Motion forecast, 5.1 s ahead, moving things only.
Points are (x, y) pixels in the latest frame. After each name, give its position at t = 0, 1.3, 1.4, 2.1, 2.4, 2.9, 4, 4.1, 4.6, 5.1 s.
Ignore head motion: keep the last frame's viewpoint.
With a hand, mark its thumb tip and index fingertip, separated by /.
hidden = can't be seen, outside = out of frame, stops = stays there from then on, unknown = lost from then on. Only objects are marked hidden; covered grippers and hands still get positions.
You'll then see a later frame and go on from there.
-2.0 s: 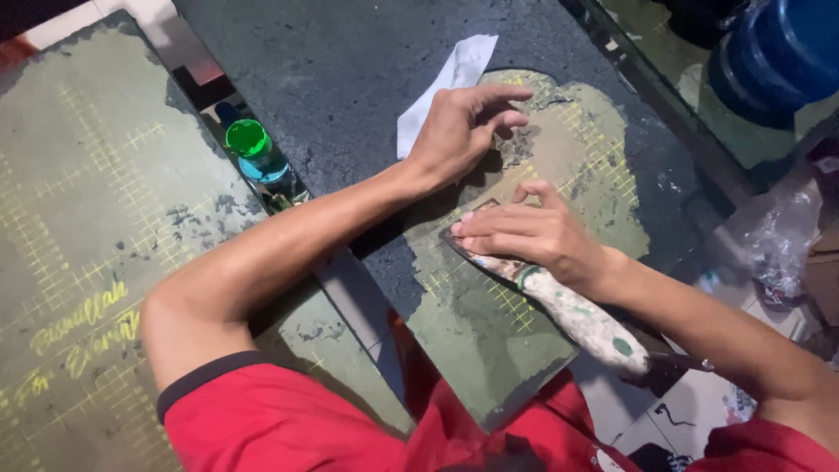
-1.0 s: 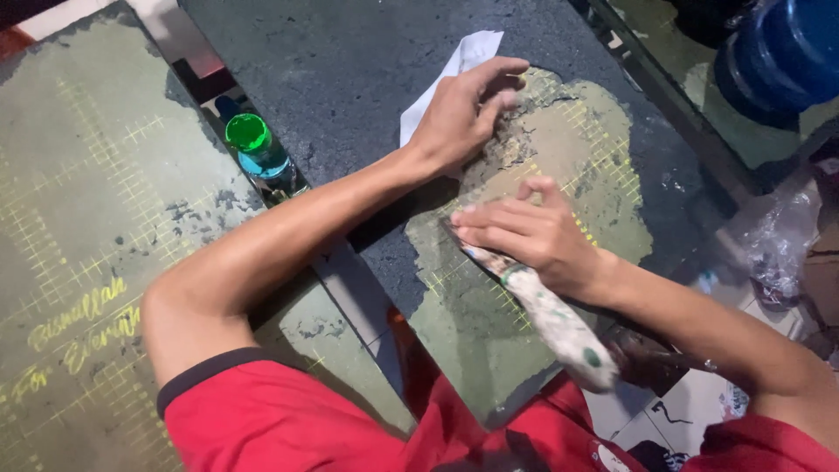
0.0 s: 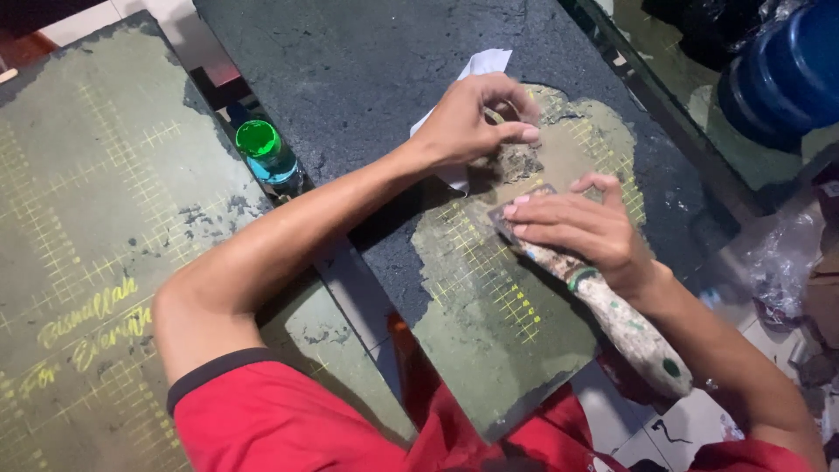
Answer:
paint scraper with white and green handle: (587, 285) (613, 303) (614, 304) (616, 302) (615, 302) (618, 299) (632, 235) (626, 231) (614, 226) (617, 232)
white cloth rag: (464, 76) (464, 122) (465, 122) (459, 125) (457, 131) (454, 123) (466, 96) (466, 102) (469, 113) (467, 119)
left hand: (541, 135)/(533, 122) (476, 96)/(495, 39) (485, 82)/(495, 45) (481, 107)/(485, 26) (467, 135)/(487, 52) (467, 87)/(478, 52) (485, 74)/(481, 26) (483, 62)/(475, 20) (492, 73)/(476, 25) (492, 88)/(488, 60)
right hand: (539, 237)/(517, 232) (559, 252)/(537, 249) (561, 255)/(536, 250) (572, 251)/(536, 252) (571, 250)/(536, 248) (571, 248)/(542, 244) (593, 192)/(569, 193) (595, 186)/(567, 189) (580, 176)/(555, 179) (575, 187)/(561, 191)

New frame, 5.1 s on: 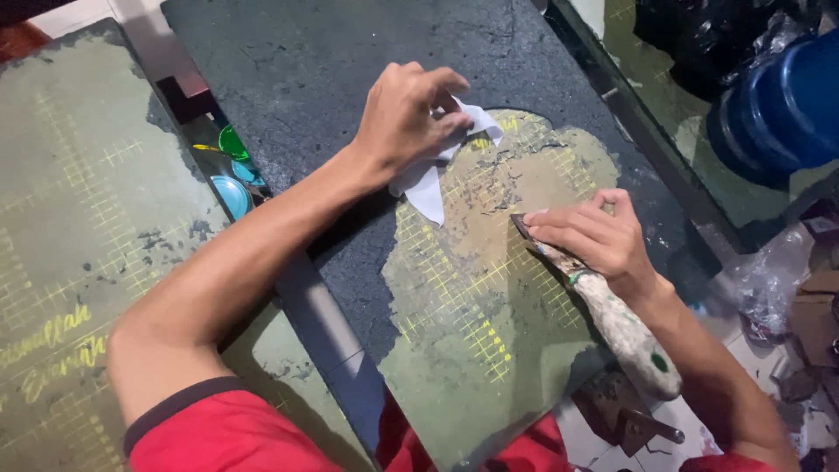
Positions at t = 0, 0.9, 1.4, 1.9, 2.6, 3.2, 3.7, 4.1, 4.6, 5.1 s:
paint scraper with white and green handle: (589, 285) (579, 278) (586, 275) (590, 271) (606, 260) (604, 254) (600, 269) (591, 267) (596, 270) (582, 270)
white cloth rag: (443, 152) (421, 122) stops
left hand: (471, 118)/(467, 90) (448, 90)/(472, 46) (430, 90)/(472, 54) (494, 139)/(498, 123) (511, 169)/(511, 145) (493, 164)/(499, 153) (506, 172)/(512, 145) (501, 171)/(499, 161) (507, 177)/(497, 145) (498, 161)/(512, 137)
right hand: (549, 235)/(536, 235) (553, 225)/(530, 224) (557, 228)/(531, 224) (544, 241)/(532, 221) (556, 244)/(539, 220) (547, 235)/(533, 218) (540, 251)/(529, 233) (530, 244)/(520, 225) (537, 250)/(524, 231) (530, 252)/(516, 227)

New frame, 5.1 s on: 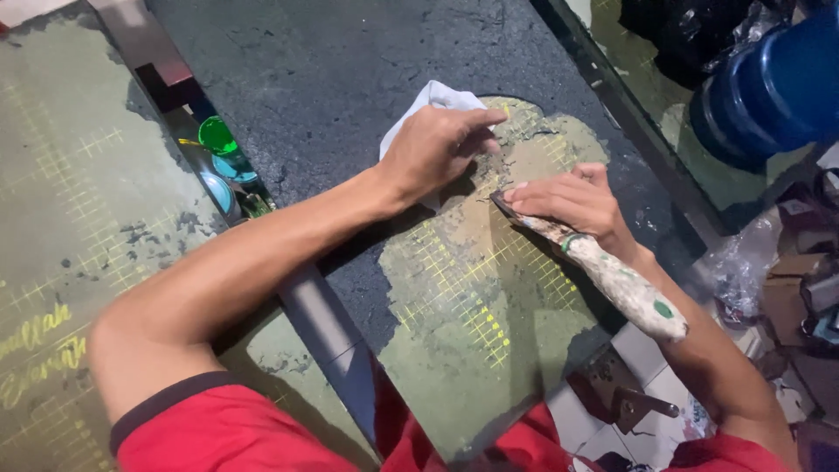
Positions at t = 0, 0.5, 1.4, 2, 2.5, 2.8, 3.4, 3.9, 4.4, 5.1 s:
paint scraper with white and green handle: (582, 250) (587, 257) (582, 243) (590, 240) (592, 237) (592, 232) (606, 227) (596, 220) (617, 208) (614, 206)
left hand: (492, 147)/(507, 123) (496, 146)/(507, 133) (479, 165)/(485, 178) (467, 151)/(476, 166) (463, 151)/(476, 164) (467, 151)/(471, 171) (468, 147)/(473, 170) (476, 149)/(472, 172) stops
right hand: (531, 234)/(514, 211) (539, 245)/(517, 219) (531, 231)/(518, 206) (549, 208)/(519, 206) (550, 206)/(521, 203) (531, 211)/(521, 199) (536, 216)/(529, 209) (529, 211)/(519, 202) (563, 212)/(537, 199) (544, 206)/(533, 196)

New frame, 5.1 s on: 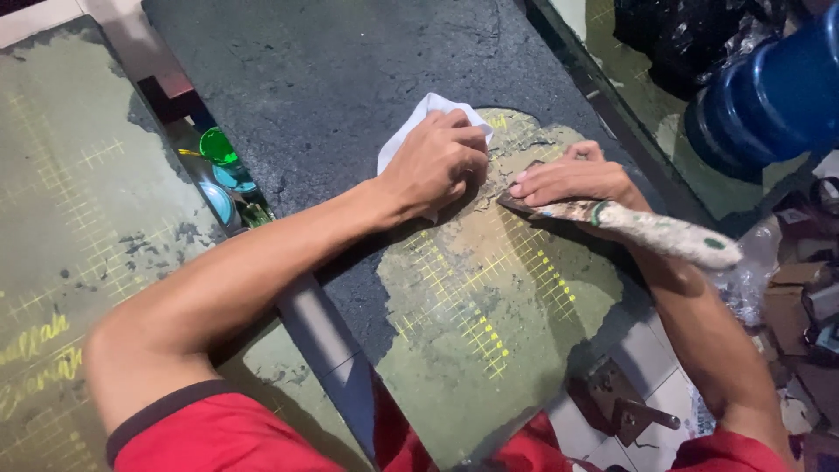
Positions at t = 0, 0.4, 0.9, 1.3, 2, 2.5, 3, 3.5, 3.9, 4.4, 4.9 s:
paint scraper with white and green handle: (610, 216) (614, 212) (601, 215) (605, 218) (613, 214) (602, 221) (598, 224) (591, 217) (593, 217) (599, 221) (596, 212)
right hand: (539, 216)/(529, 207) (550, 218)/(529, 208) (541, 217)/(520, 206) (539, 211)/(527, 203) (557, 212)/(534, 201) (531, 203)/(526, 197) (536, 207)/(526, 199) (530, 202)/(522, 195) (528, 202)/(520, 194) (531, 199)/(526, 197) (531, 191)/(525, 187)

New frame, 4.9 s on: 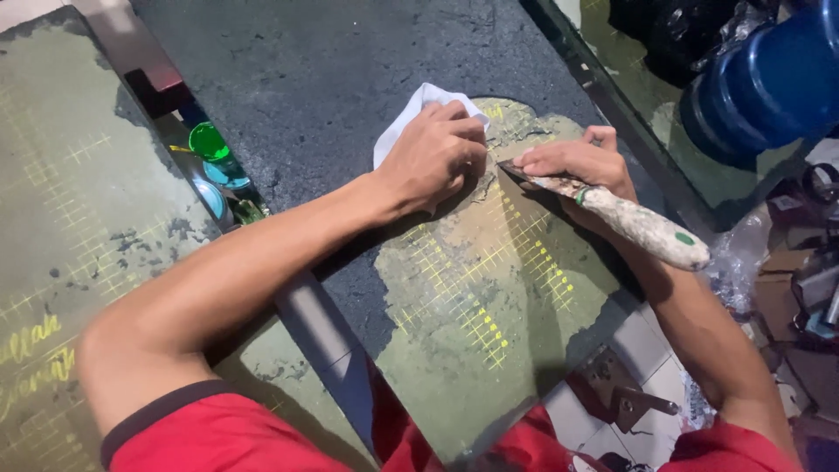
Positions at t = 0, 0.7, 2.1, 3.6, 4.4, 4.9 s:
paint scraper with white and green handle: (595, 201) (635, 119) (614, 130) (604, 240) (625, 246) (615, 239)
left hand: (477, 159)/(469, 177) (472, 155)/(473, 168) (475, 147)/(472, 165) (483, 157)/(496, 164) (488, 166)/(492, 181) (488, 188)/(520, 155)
right hand: (530, 180)/(524, 177) (548, 138)/(556, 127) (542, 153)/(551, 170) (563, 234)/(531, 209) (578, 230)/(551, 202) (567, 228)/(541, 200)

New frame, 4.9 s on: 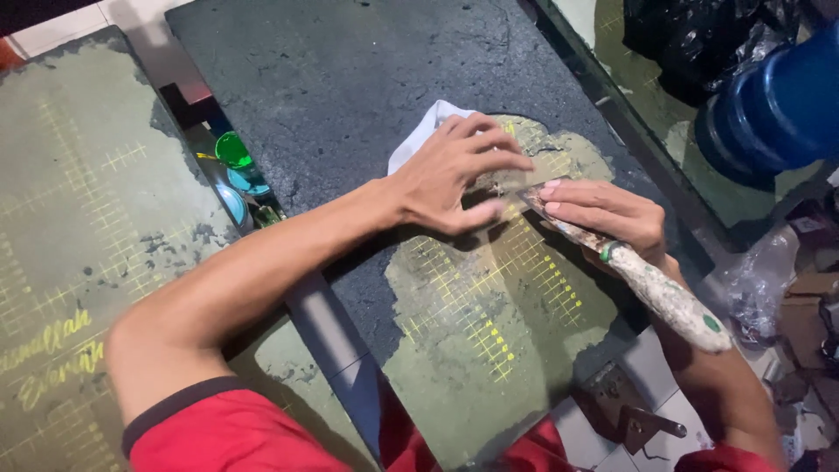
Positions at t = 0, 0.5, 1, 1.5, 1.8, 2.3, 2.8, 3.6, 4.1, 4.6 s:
paint scraper with white and green handle: (620, 257) (652, 225) (587, 284) (573, 283) (568, 286) (560, 283) (572, 292) (559, 293) (570, 293) (589, 297)
white cloth rag: (430, 122) (430, 122) (430, 122) (430, 122) (430, 122) (430, 122) (430, 122) (430, 122) (430, 122) (441, 142)
left hand: (496, 202)/(529, 171) (515, 170)/(505, 164) (492, 158)/(514, 115) (503, 158)/(517, 118) (503, 157)/(509, 131) (495, 133)/(510, 131) (498, 139)/(507, 144) (457, 83)/(459, 69) (432, 53)/(425, 58) (425, 161)/(424, 122)
right hand: (572, 244)/(548, 216) (573, 211)/(557, 192) (532, 255)/(519, 235) (526, 260)/(517, 234) (520, 268)/(513, 237) (512, 252)/(508, 234) (530, 252)/(510, 244) (528, 239)/(514, 229) (512, 251)/(518, 225) (544, 260)/(544, 224)

